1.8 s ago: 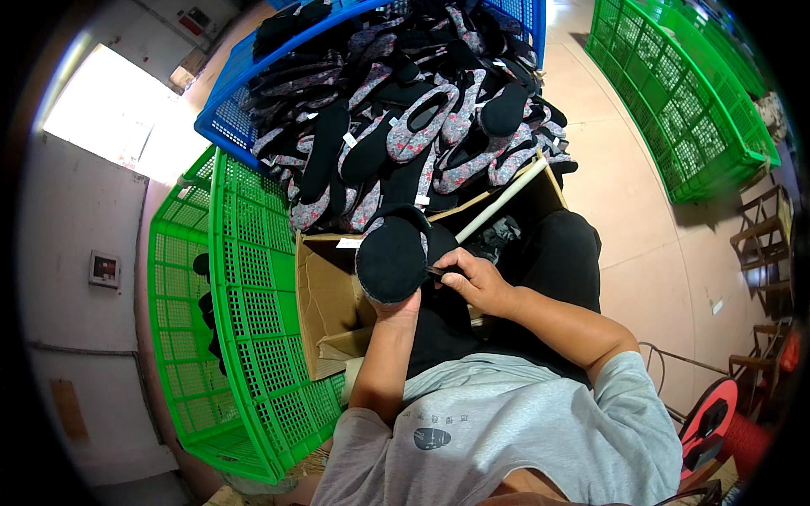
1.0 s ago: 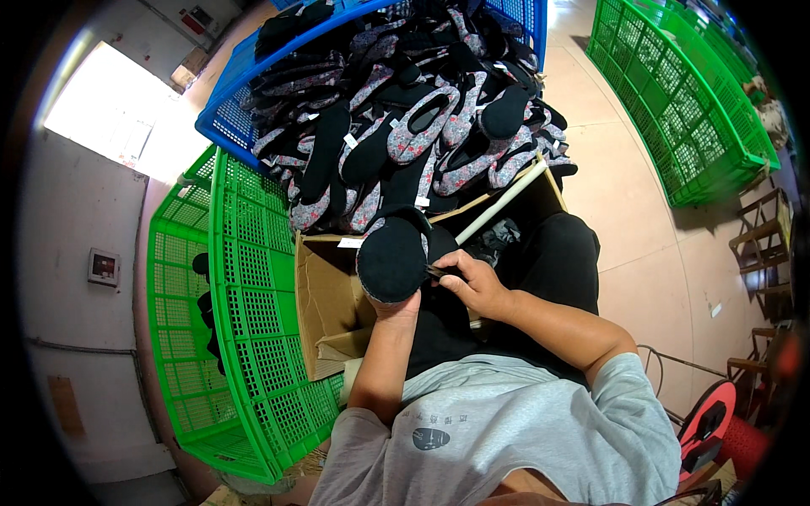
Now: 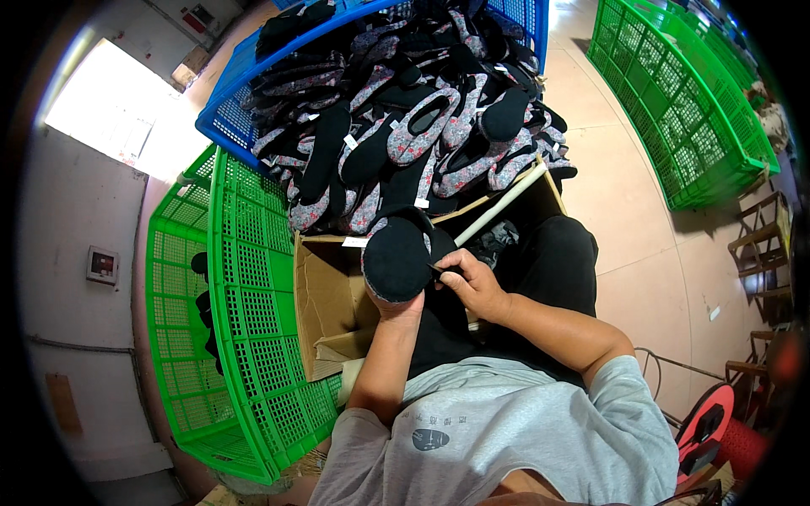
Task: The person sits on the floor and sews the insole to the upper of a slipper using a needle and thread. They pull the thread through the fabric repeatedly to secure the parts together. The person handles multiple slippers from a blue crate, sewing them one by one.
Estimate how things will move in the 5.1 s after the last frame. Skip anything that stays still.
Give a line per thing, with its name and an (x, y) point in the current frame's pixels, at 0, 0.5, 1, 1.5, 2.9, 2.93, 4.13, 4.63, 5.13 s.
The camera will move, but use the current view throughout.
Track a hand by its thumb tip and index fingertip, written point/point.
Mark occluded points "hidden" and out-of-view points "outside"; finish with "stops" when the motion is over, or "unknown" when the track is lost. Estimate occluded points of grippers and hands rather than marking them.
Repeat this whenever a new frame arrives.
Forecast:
black slipper with floral lining: (397, 256) (399, 258) (393, 260) (398, 254) (461, 275) (461, 276) (451, 272) (442, 270) (442, 271)
small black thread snips: (447, 269) (453, 265) (461, 264) (469, 255) hidden hidden (461, 244) (464, 231) (465, 230)
left hand: (370, 256)/(381, 233) (373, 256)/(387, 232) (357, 254)/(375, 233) (408, 254)/(400, 275) (431, 271)/(452, 267) (428, 275)/(450, 271) (439, 272)/(427, 267) (445, 292)/(425, 273) (437, 288)/(424, 279)
right hand: (444, 276)/(439, 268) (445, 281)/(441, 256) (443, 268)/(448, 270) (460, 278)/(456, 244) (460, 305)/(460, 275) (456, 307)/(455, 278) (442, 257)/(442, 263) (443, 241)/(438, 247) (442, 237)/(440, 245)

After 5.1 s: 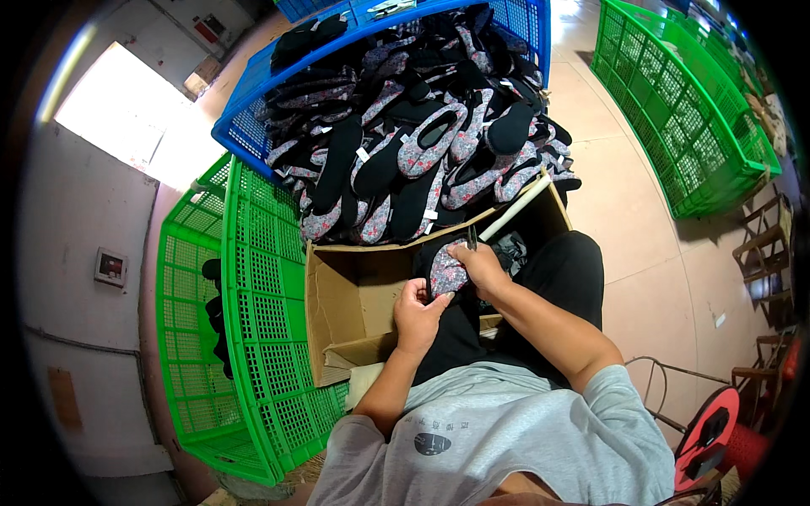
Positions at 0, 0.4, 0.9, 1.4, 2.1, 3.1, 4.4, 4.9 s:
black slipper with floral lining: (449, 278) (448, 276) (428, 287) (443, 293) (452, 298) (432, 283) (443, 320) (443, 319)
small black thread snips: (472, 239) (465, 259) (489, 251) (471, 272) (475, 276) (446, 280) (478, 298) (472, 301)
left hand: (445, 295)/(432, 286) (439, 295)/(437, 288) (394, 288)/(395, 280) (427, 302)/(433, 281) (444, 291)/(451, 274) (417, 251)/(417, 234) (399, 271)/(407, 242) (415, 276)/(401, 243)
right hand: (450, 246)/(448, 253) (448, 255)/(450, 259) (471, 263)/(463, 257) (458, 292)/(467, 267) (462, 293)/(459, 277) (442, 297)/(445, 290) (470, 323)/(474, 312) (463, 321)/(459, 305)

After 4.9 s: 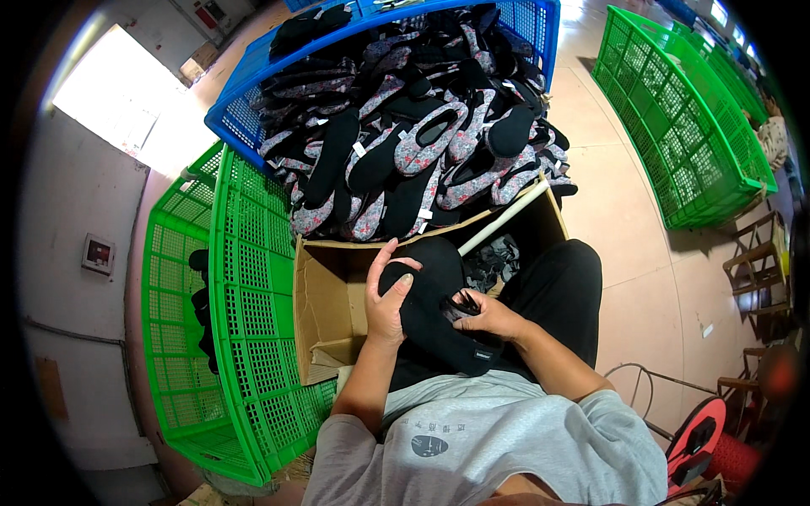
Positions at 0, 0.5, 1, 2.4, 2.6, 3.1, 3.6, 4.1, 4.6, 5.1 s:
black slipper with floral lining: (437, 323) (439, 330) (423, 309) (426, 287) (425, 285) (428, 266) (410, 269) (412, 268) (413, 261) (413, 261)
small black thread snips: (466, 305) (476, 294) (499, 272) hidden hidden hidden hidden hidden (484, 286) (477, 297)
left hand: (411, 279)/(397, 244) (434, 323)/(421, 301) (402, 313)/(368, 277) (364, 269)/(361, 248) (364, 264)/(360, 247) (425, 274)/(411, 252) (397, 261)/(404, 254) (394, 260)/(408, 250) (393, 262)/(405, 253) (411, 268)/(396, 244)
right hand: (456, 325)/(452, 309) (470, 303)/(472, 294) (486, 276)/(482, 280) (484, 279)/(475, 278) (486, 280)/(480, 283) (481, 285)/(478, 287) (478, 280)/(465, 301) (479, 281)/(464, 299) (467, 297)/(463, 286) (459, 309)/(456, 290)

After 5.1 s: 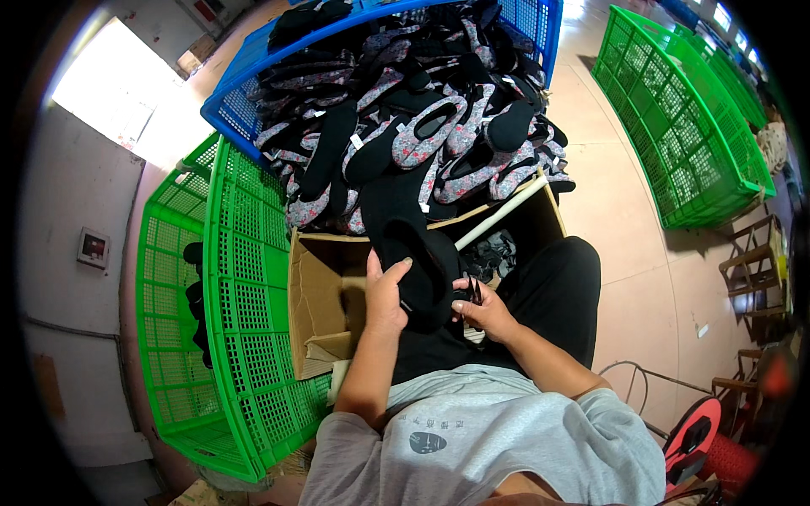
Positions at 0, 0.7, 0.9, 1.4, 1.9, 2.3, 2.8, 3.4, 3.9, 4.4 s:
black slipper with floral lining: (410, 254) (427, 295) (427, 295) (414, 296) (421, 303) (421, 306) (421, 308) (421, 307) (424, 301) (463, 265)
small black thread snips: (475, 292) (492, 274) (493, 272) (494, 273) (497, 274) (497, 274) (495, 277) (496, 277) (493, 284) (490, 292)
left hand: (408, 262)/(393, 238) (409, 309)/(423, 270) (422, 304)/(427, 269) (451, 316)/(444, 309) (472, 324)/(463, 334) (485, 308)/(475, 316) (478, 314)/(475, 312) (483, 317)/(473, 319) (483, 300)/(481, 298) (424, 234)/(448, 222)
right hand: (456, 304)/(454, 284) (481, 276)/(467, 271) (480, 277)/(470, 275) (482, 273)/(469, 272) (486, 276)/(475, 281) (484, 278)/(474, 281) (483, 282)/(474, 284) (484, 282)/(474, 284) (495, 267)/(480, 270) (488, 303)/(457, 278)

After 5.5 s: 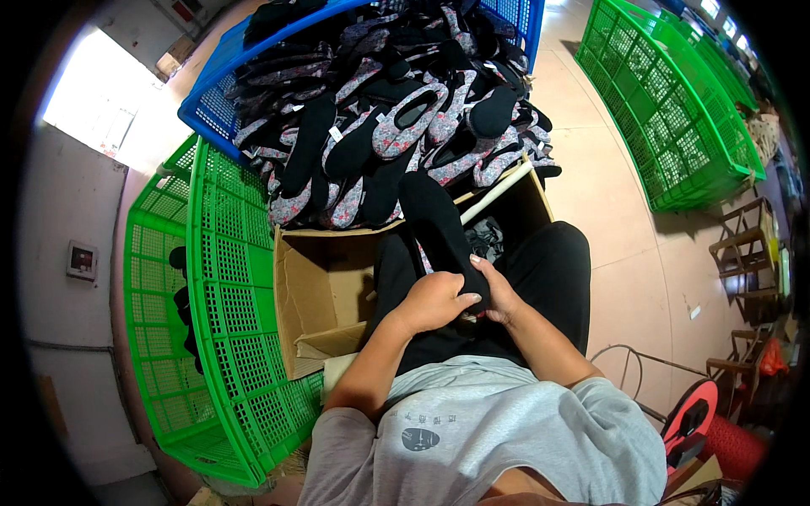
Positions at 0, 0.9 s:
left hand: (476, 301)/(456, 297) (464, 274)/(467, 269)

